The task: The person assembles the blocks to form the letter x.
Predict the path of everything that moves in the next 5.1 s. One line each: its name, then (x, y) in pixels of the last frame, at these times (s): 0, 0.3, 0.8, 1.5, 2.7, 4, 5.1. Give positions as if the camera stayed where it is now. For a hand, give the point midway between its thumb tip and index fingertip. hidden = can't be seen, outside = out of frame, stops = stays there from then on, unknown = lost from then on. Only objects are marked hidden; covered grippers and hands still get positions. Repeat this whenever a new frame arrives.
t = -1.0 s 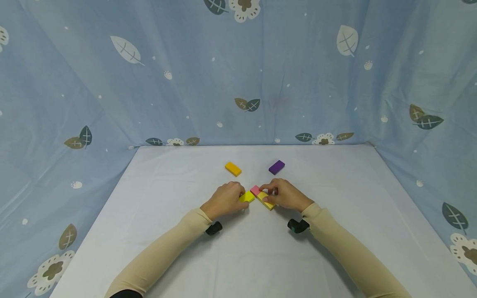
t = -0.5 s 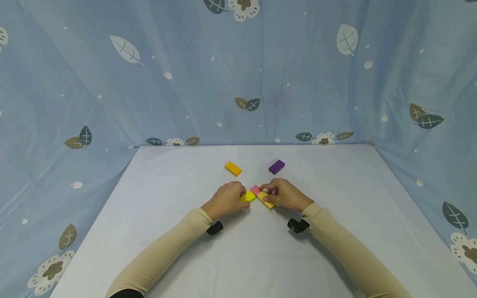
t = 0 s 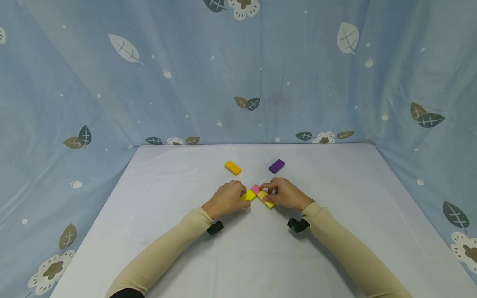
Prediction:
left hand: (243, 204) (243, 204) (243, 204) (243, 203) (243, 203) (247, 190) (250, 186)

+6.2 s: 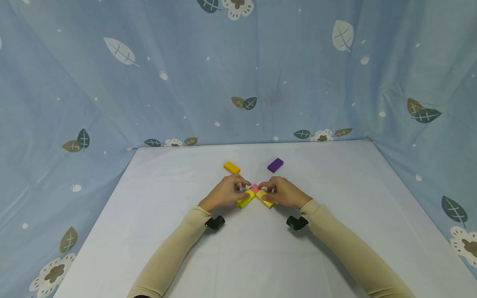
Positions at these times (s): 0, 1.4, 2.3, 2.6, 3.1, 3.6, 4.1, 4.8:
right hand: (259, 195) (259, 195) (258, 195) (258, 195) (259, 191) (265, 177) (272, 165) (281, 157)

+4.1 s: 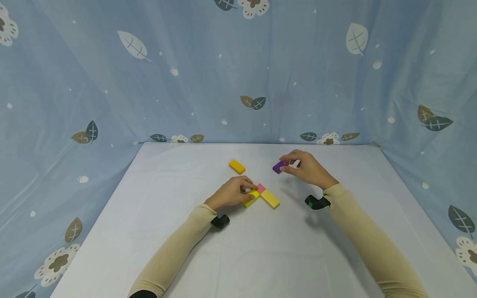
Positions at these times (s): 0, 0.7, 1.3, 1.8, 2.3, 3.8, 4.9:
right hand: (280, 166) (289, 158) (290, 161) (288, 162) (286, 164) (282, 167) (282, 168)

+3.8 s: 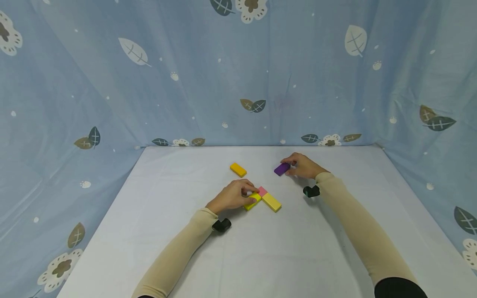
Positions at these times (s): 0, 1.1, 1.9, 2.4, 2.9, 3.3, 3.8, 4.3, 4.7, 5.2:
right hand: (283, 169) (283, 171) (284, 171) (285, 171) (284, 172) (283, 172) (282, 173) (281, 174) (280, 175) (277, 177)

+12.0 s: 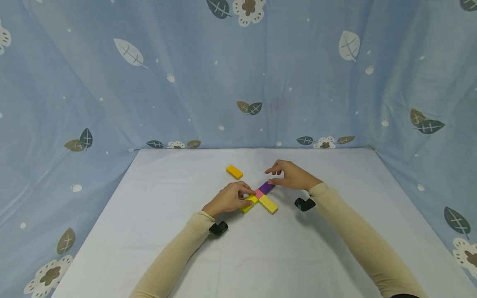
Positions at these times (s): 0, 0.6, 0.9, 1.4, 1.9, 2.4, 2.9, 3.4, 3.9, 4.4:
right hand: (266, 180) (268, 184) (269, 187) (267, 193) (266, 197) stops

